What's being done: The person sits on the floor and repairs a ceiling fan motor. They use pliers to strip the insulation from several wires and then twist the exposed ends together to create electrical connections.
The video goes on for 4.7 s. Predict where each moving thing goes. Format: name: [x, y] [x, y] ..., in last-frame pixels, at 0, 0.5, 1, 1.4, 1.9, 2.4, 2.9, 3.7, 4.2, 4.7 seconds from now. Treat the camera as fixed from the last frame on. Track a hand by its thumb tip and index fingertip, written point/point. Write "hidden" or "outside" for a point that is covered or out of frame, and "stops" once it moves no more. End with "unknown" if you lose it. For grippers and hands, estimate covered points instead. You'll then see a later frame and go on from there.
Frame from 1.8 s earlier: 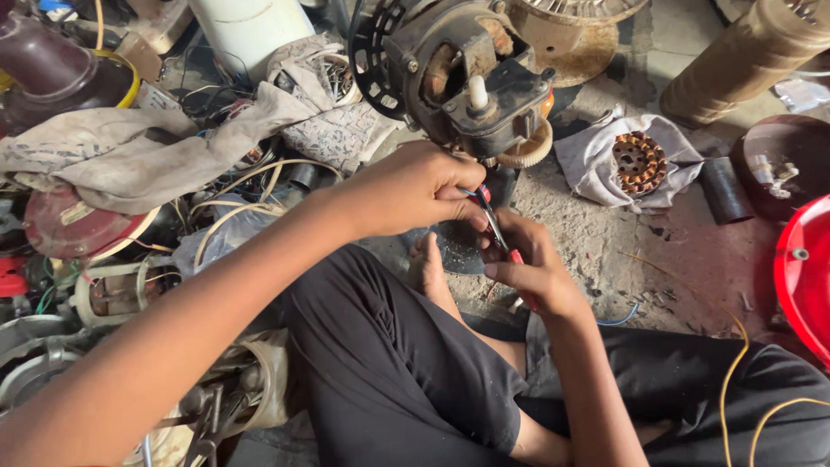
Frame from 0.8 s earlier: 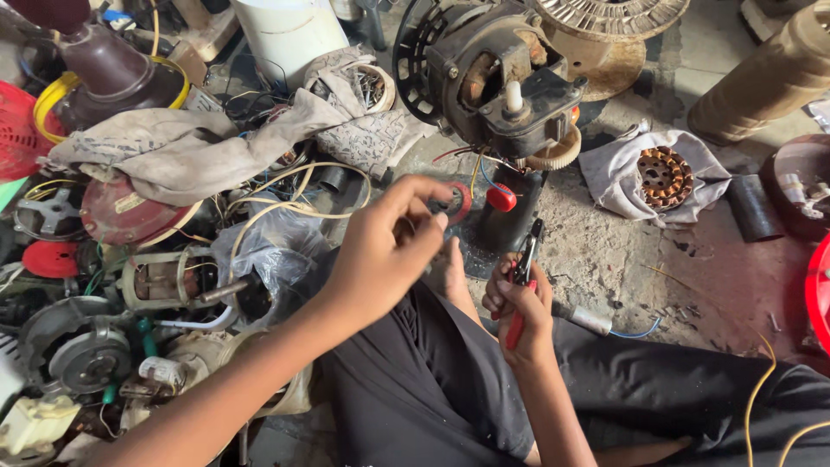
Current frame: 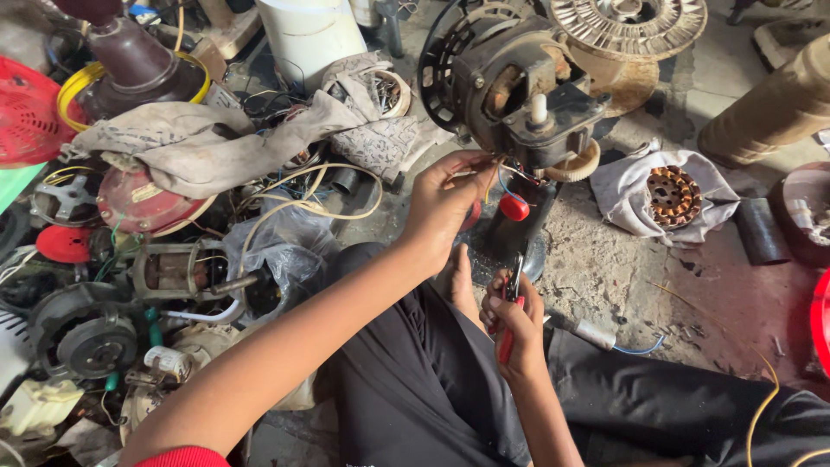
red-handled pliers: [511, 301] [510, 300] [518, 299] [523, 260] [531, 263] [545, 257] [544, 265] [638, 328] [641, 293] [641, 293]
bunch of thin coloured motor wires: [503, 167] [494, 182] [500, 181] [513, 184] [515, 172] [518, 176] [516, 183] [495, 186] [504, 183] [506, 175]
left hand: [492, 174]/[492, 161] [501, 186]/[495, 176] [503, 196]/[501, 185] [522, 192]/[521, 181] [548, 231]/[551, 216] [523, 234]/[522, 195] [525, 221]/[514, 201] [513, 371]/[488, 293] [483, 155]/[461, 134] [498, 162]/[496, 153]
right hand: [498, 301]/[498, 284] [495, 301]/[495, 282] [497, 302]/[502, 273] [497, 257]/[519, 222] [507, 257]/[529, 240] [521, 277]/[534, 248] [526, 280]/[522, 248] [595, 319]/[627, 293] [575, 192]/[544, 180] [551, 174]/[523, 174]

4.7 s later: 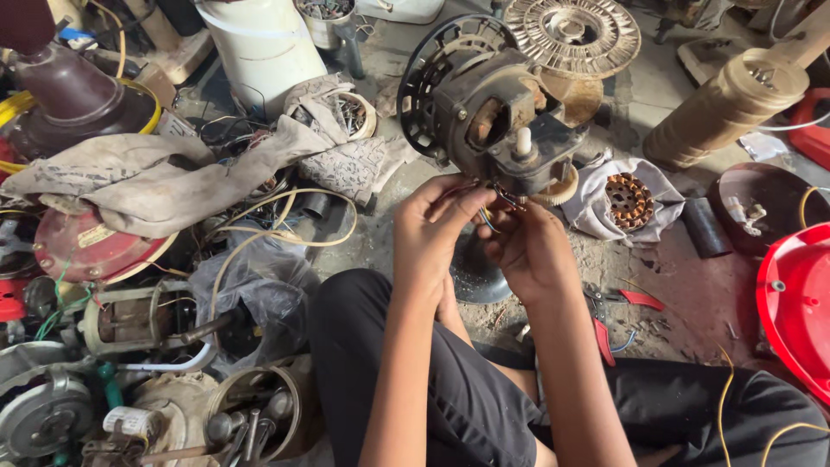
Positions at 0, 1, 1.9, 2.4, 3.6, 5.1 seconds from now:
left hand: [482, 192]/[478, 182] [429, 203]/[433, 199] [475, 217]/[481, 213] [452, 174]/[456, 169] [484, 203]/[467, 200] [476, 214]/[471, 203]
right hand: [525, 197]/[499, 198] [547, 228]/[540, 220] [525, 212]/[522, 223] [518, 221]/[519, 223] [520, 212]/[523, 204] [506, 217]/[506, 215]

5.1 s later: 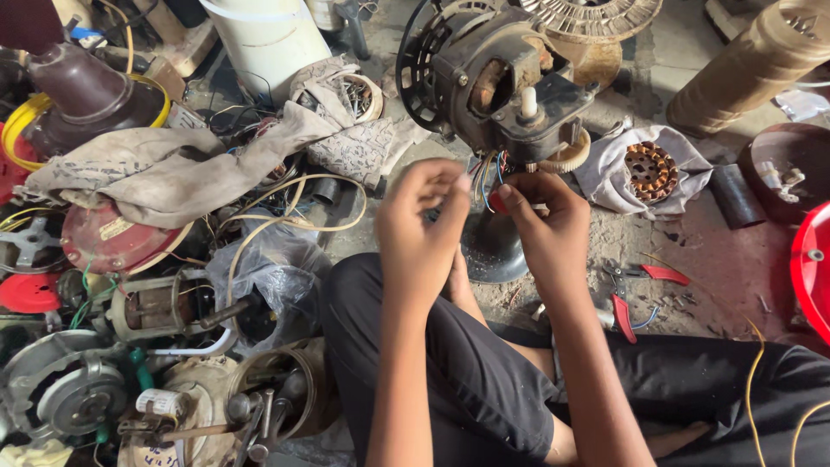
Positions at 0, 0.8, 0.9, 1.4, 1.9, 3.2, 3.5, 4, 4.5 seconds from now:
bunch of thin coloured motor wires: [488, 176] [491, 171] [490, 171] [488, 173] [485, 170] [487, 173] [495, 171] [492, 166] [505, 169]
left hand: [471, 186]/[466, 176] [479, 183]/[478, 175] [479, 181]/[476, 174] [470, 181]/[452, 161] [483, 186]/[484, 187] [496, 199]/[499, 193] [486, 196]/[487, 188] [481, 195]/[482, 187] [515, 174]/[509, 167]
right hand: [506, 190]/[506, 188] [489, 202]/[490, 199] [504, 197]/[502, 195] [527, 194]/[518, 200] [529, 176]/[524, 181] [516, 188]/[527, 178] [516, 169]/[526, 169] [514, 169]/[529, 166] [540, 183]/[544, 177]

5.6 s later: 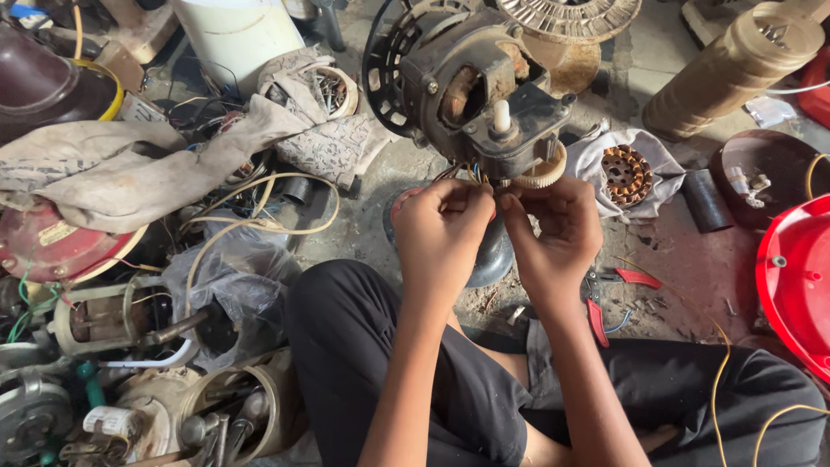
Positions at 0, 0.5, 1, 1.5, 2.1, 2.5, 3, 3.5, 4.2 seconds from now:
left hand: [487, 187]/[488, 196] [483, 176]/[489, 197] [477, 175]/[490, 198] [483, 171]/[490, 194] [483, 173]/[487, 200] [487, 175]/[492, 194] [495, 178]/[503, 188] [494, 179]/[504, 190] [496, 180]/[498, 175]
right hand: [507, 200]/[535, 184] [509, 198]/[536, 179] [484, 205]/[505, 177] [507, 195]/[516, 182] [508, 199]/[516, 179] [510, 196]/[517, 182] [514, 188]/[524, 183] [519, 189]/[522, 179] [518, 196]/[525, 178]

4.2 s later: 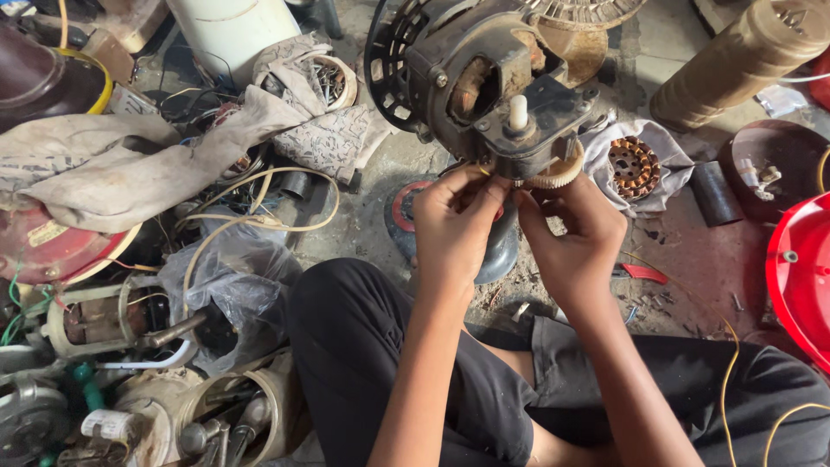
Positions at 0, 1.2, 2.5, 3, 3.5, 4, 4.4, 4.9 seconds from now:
left hand: [502, 179]/[504, 173] [503, 182]/[498, 166] [407, 196]/[402, 193] [454, 189]/[445, 181] [484, 193]/[488, 185] [482, 180]/[491, 178] [488, 184]/[487, 177] [496, 188]/[488, 180]
right hand: [525, 196]/[533, 178] [533, 180]/[530, 193] [518, 209]/[516, 191] [516, 191]/[508, 193] [516, 192]/[518, 195] [506, 201]/[509, 201] [509, 203]/[515, 206] [501, 205]/[510, 215]

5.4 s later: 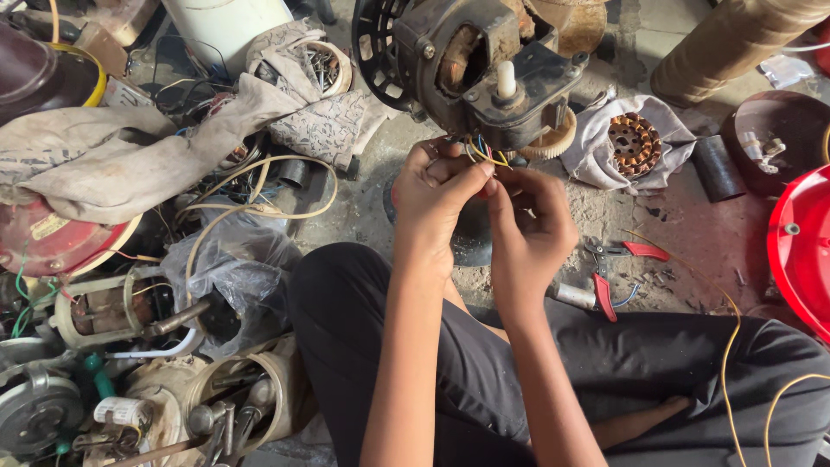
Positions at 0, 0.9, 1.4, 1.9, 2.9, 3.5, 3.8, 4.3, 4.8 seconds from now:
left hand: [484, 164]/[460, 147] [482, 165]/[455, 134] [483, 161]/[459, 138] [481, 164]/[455, 132] [489, 166]/[457, 146] [497, 165]/[467, 147] [492, 166]/[462, 145] [493, 165]/[461, 142] [484, 166]/[455, 148]
right hand: [495, 182]/[504, 174] [509, 178]/[501, 183] [483, 180]/[495, 186] [498, 185]/[495, 183] [499, 180]/[515, 179] [526, 170]/[517, 178] [517, 188]/[524, 171] [521, 170]/[506, 180] [504, 177]/[516, 166]

